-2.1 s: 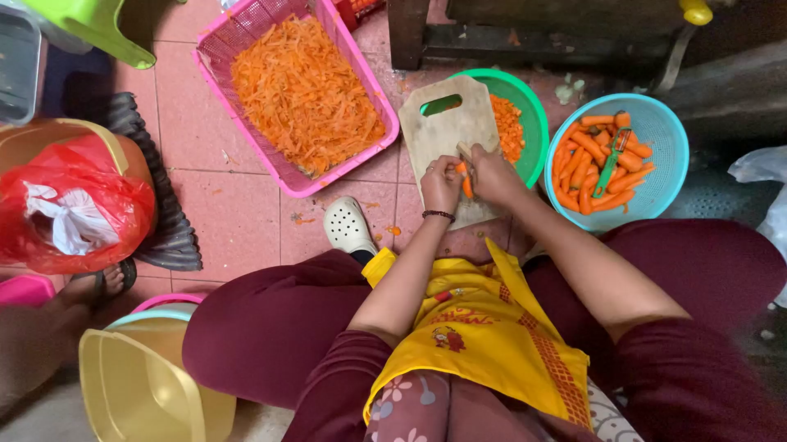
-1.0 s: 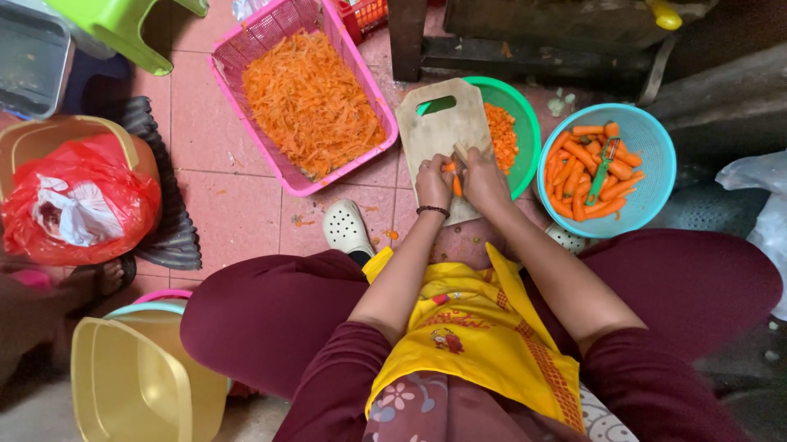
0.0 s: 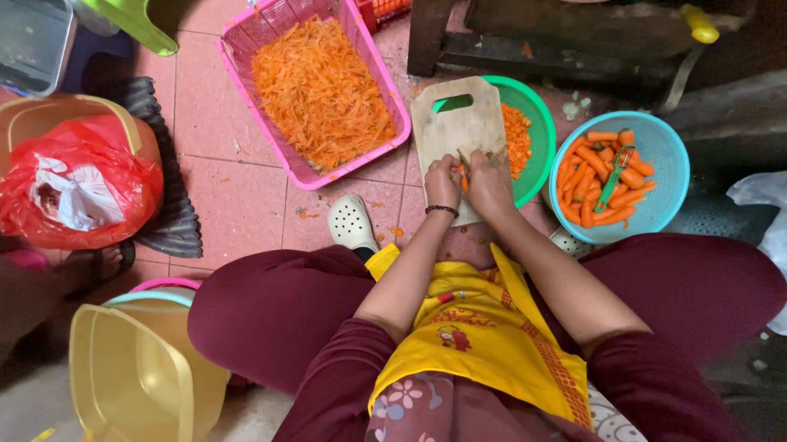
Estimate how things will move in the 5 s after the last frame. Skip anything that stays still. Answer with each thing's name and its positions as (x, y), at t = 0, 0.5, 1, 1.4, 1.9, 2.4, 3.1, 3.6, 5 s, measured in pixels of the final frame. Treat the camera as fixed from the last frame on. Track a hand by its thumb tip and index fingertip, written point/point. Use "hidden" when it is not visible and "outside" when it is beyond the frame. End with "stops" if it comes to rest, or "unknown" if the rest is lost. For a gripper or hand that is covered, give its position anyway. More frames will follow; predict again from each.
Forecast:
cleaver with wooden handle: (465, 163) (480, 163) (489, 166) (480, 161) (471, 158) (470, 158) (468, 152) stops
peeled carrot: (464, 179) (469, 175) (462, 163) (467, 170) (463, 172) (465, 173) (469, 166) (465, 168) (462, 167)
right hand: (464, 171)/(473, 167) (485, 171)/(493, 162) (494, 180)/(498, 168) (490, 174)/(490, 165) (487, 171)/(487, 159) (484, 171)/(483, 159) (486, 171)/(487, 153) (486, 164)/(489, 153) (480, 168)/(483, 161)

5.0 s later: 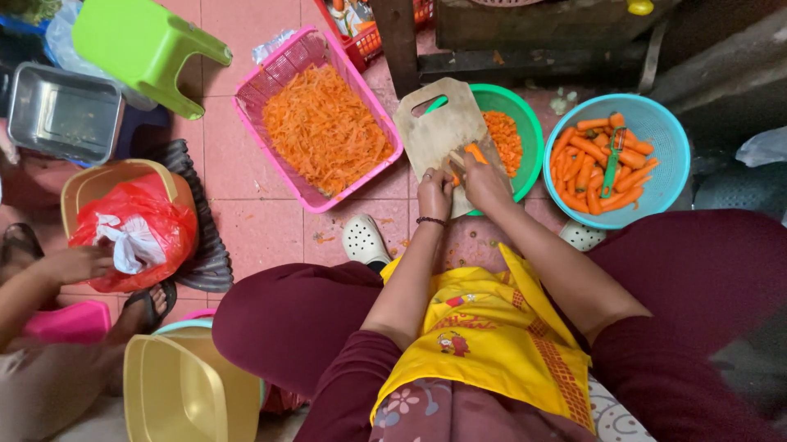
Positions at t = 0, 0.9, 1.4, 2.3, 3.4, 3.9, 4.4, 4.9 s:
cleaver with wooden handle: (454, 165) (482, 186) (496, 143) (458, 157) (453, 163) (452, 165) (452, 166) (488, 167)
short carrot piece: (475, 152) (478, 159) (433, 167) (454, 179) (450, 171) (451, 174) (447, 172) (459, 183)
left hand: (453, 185)/(450, 182) (469, 151)/(472, 150) (421, 163)/(417, 153) (452, 175)/(445, 167) (450, 176)/(445, 169) (445, 176)/(443, 168) (446, 176)/(443, 170) (450, 182)/(456, 176)
right hand: (469, 177)/(470, 171) (496, 192)/(490, 180) (504, 149)/(508, 138) (466, 170)/(470, 163) (456, 175)/(465, 160) (459, 173)/(462, 163) (458, 181)/(461, 167) (494, 170)/(501, 158)

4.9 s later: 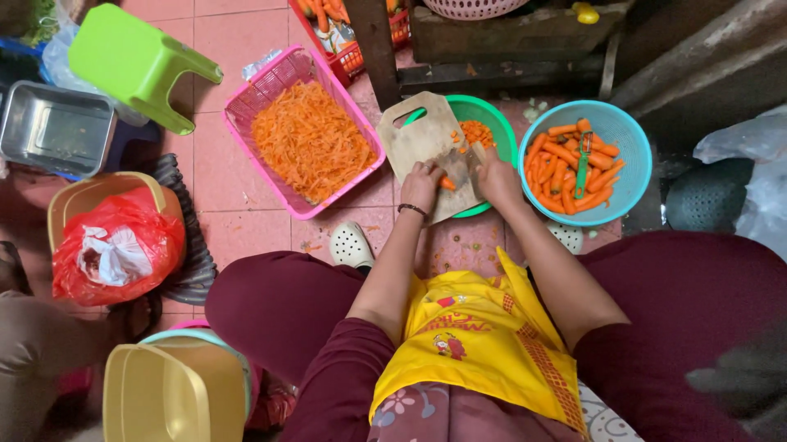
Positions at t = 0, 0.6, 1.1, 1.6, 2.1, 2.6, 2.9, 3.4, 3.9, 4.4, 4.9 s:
cleaver with wooden handle: (475, 166) (450, 159) (447, 161) (454, 157) (448, 160) (448, 161) (446, 162) stops
left hand: (439, 182)/(444, 176) (445, 185)/(449, 171) (445, 183)/(449, 172) (450, 183)/(450, 172) (452, 181)/(449, 174) (445, 181)/(443, 176) (448, 181)/(445, 177) (445, 183)/(442, 179) (441, 183)/(440, 181) (441, 185)/(439, 183) (429, 188)/(397, 166)
right hand: (480, 169)/(487, 157) (463, 175)/(465, 168) (462, 175)/(462, 171) (465, 169)/(468, 162) (462, 172)/(463, 166) (460, 176)/(462, 162) (458, 178)/(454, 167) (456, 180)/(452, 169) (456, 180)/(451, 171) (454, 181)/(449, 172) (461, 165)/(463, 150)

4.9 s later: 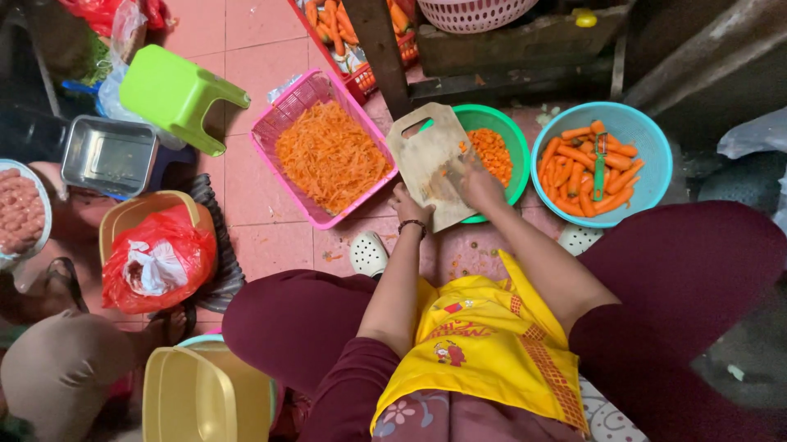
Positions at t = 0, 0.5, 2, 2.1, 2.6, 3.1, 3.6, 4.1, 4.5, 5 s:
cleaver with wooden handle: (444, 182) (443, 176) (554, 176) (558, 175) (466, 183) (469, 182) (470, 180) (442, 189) (433, 194) (442, 185)
peeled carrot: hidden hidden hidden hidden (437, 190) (430, 195) (436, 197) (436, 204) (437, 208) (443, 202)
left hand: (433, 204)/(401, 183) (434, 213)/(404, 187) (423, 210)/(397, 188) (416, 203)/(389, 184) (436, 179)/(439, 173) (436, 194)/(420, 169) (434, 205)/(435, 191) (423, 204)/(431, 198) (437, 213)/(435, 205) (442, 206)/(438, 196)
right hand: (462, 181)/(464, 166) (444, 173)/(449, 165) (545, 171)/(558, 174) (551, 169)/(566, 173) (468, 189)/(472, 180) (470, 190)/(478, 174) (472, 191)/(477, 175) (452, 200)/(448, 187) (445, 199)/(438, 192) (446, 198)/(450, 181)

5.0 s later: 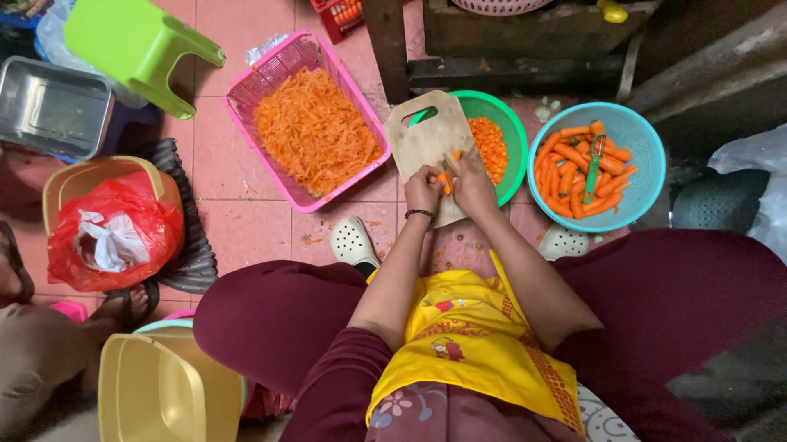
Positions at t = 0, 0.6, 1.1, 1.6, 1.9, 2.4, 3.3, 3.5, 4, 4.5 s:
cleaver with wooden handle: (450, 166) (447, 170) (449, 169) (444, 174) (457, 169) (453, 168) (451, 168) (450, 167) (451, 166) (488, 158)
left hand: (442, 186)/(439, 176) (444, 185)/(440, 178) (441, 183)/(437, 178) (438, 185)/(438, 182) (438, 178)/(445, 170) (448, 187)/(442, 177) (445, 183)/(444, 180) (448, 182)/(444, 182) (446, 178)/(443, 179) (464, 172)/(462, 170)
right hand: (454, 179)/(459, 162) (456, 183)/(456, 174) (457, 184)/(460, 167) (451, 189)/(450, 177) (462, 175)/(469, 153) (461, 182)/(462, 173) (461, 183)/(463, 173) (461, 185)/(459, 173) (460, 181)/(461, 174) (490, 160)/(498, 150)

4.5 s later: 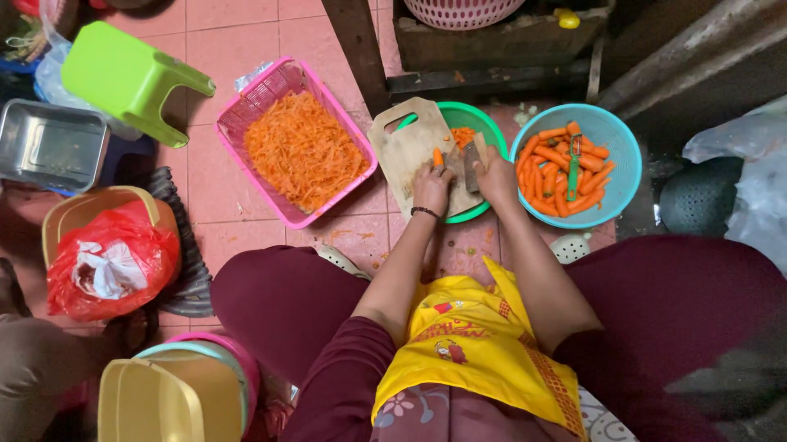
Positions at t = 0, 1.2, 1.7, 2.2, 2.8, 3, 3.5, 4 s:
cleaver with wooden handle: (475, 163) (437, 172) (454, 166) (447, 166) (437, 173) (436, 174) (442, 172) (479, 151)
tapered carrot piece: (438, 158) (424, 141) (424, 141) (424, 141) (424, 141) (424, 141) (424, 141) (426, 135)
left hand: (453, 178)/(451, 177) (433, 187)/(425, 176) (431, 185)/(430, 175) (438, 189)/(438, 182) (434, 189)/(434, 187) (434, 191)/(435, 189) (430, 185)/(430, 187) (428, 140)/(429, 134)
right hand: (477, 165)/(484, 155) (452, 189)/(446, 174) (461, 179)/(462, 164) (454, 184)/(456, 168) (449, 191)/(447, 182) (448, 190)/(445, 180) (451, 188)/(454, 177) (481, 151)/(485, 141)

